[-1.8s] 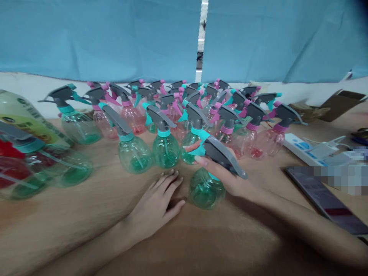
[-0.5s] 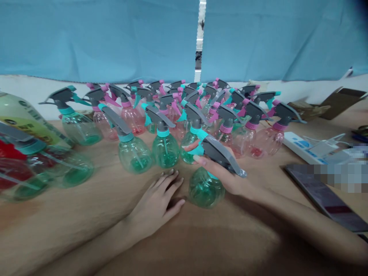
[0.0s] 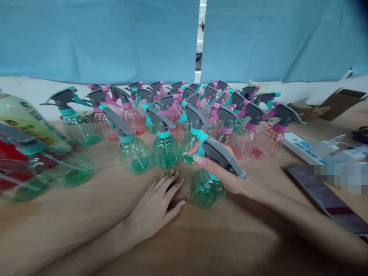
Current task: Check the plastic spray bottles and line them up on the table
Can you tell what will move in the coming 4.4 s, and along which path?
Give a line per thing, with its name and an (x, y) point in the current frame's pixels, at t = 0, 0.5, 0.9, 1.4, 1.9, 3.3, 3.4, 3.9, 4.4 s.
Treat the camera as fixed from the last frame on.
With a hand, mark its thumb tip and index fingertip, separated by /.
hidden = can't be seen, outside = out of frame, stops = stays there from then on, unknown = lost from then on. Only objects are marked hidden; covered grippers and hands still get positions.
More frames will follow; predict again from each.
right hand: (196, 161)/(193, 159) (198, 161)/(204, 169) (195, 165)/(191, 158) (196, 165)/(191, 157) (196, 164)/(189, 154) (195, 167)/(188, 155) (195, 167)/(188, 155) (196, 163)/(190, 159) (196, 162)/(199, 163)

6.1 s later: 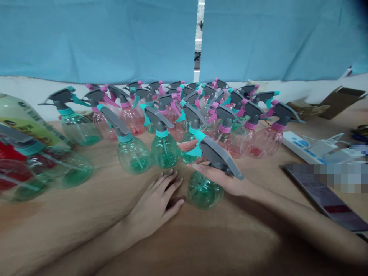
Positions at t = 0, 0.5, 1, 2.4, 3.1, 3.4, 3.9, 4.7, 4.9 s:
right hand: (195, 168)/(186, 145) (195, 168)/(191, 166) (193, 168)/(195, 168) (192, 168)/(188, 158) (192, 170)/(186, 149) (191, 169)/(185, 148) (192, 170)/(186, 148) (193, 167)/(191, 158) (193, 164)/(193, 164)

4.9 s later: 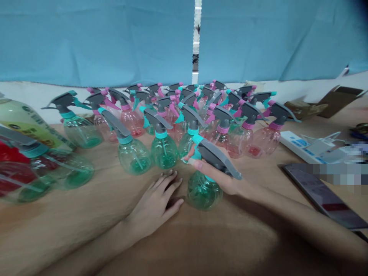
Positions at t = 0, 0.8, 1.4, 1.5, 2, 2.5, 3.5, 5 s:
green spray bottle with grey and teal trigger: (206, 178) (207, 178) (207, 178) (208, 178) (203, 179) (153, 198) (86, 183) (95, 158)
left hand: (182, 200)/(183, 179) (181, 200)/(183, 179) (181, 199)/(182, 179) (181, 199)/(182, 179) (181, 200)/(182, 179) (167, 218)/(148, 181) (75, 215)/(42, 193) (86, 216)/(83, 200)
right hand: (191, 163)/(191, 164) (192, 165)/(187, 154) (192, 166)/(187, 150) (192, 166)/(188, 151) (191, 167)/(192, 146) (112, 198)/(127, 169) (68, 186)/(77, 170) (68, 167)/(86, 145)

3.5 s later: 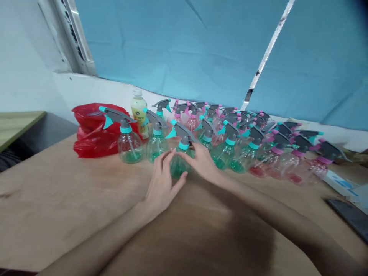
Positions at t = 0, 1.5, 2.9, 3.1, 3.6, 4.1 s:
green spray bottle with grey and teal trigger: (181, 155) (179, 141) stops
green spray bottle with grey and teal trigger: (205, 140) (205, 140) (206, 150) (211, 160) (241, 183) (266, 181)
left hand: (184, 172)/(177, 150) (183, 176)/(186, 164) (186, 174)/(184, 163) (197, 180)/(191, 162) (236, 204)/(229, 174) (259, 205)/(250, 173)
right hand: (178, 152)/(181, 145) (175, 141)/(181, 131) (201, 147)/(206, 139) (206, 158)/(210, 144) (250, 181)/(245, 169) (273, 160)/(262, 154)

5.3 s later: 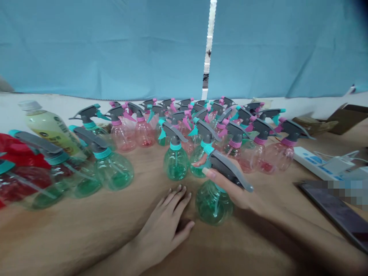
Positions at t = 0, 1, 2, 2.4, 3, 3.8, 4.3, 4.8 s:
right hand: (204, 172)/(202, 171) (204, 170)/(202, 167) (204, 173)/(200, 160) (204, 174)/(198, 160) (206, 172)/(203, 169) (207, 167)/(205, 173) (205, 172)/(202, 169) (205, 173)/(202, 168)

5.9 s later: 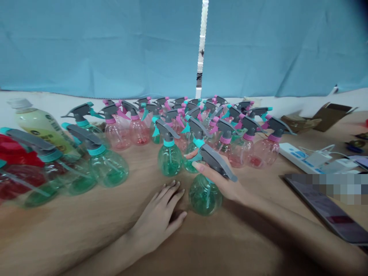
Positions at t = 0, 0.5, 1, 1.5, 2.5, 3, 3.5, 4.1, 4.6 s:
right hand: (195, 166)/(193, 162) (197, 162)/(197, 168) (197, 164)/(195, 164) (196, 165)/(193, 159) (196, 166)/(193, 159) (197, 164)/(197, 168) (197, 163)/(197, 168) (197, 167)/(194, 160) (197, 167)/(194, 161)

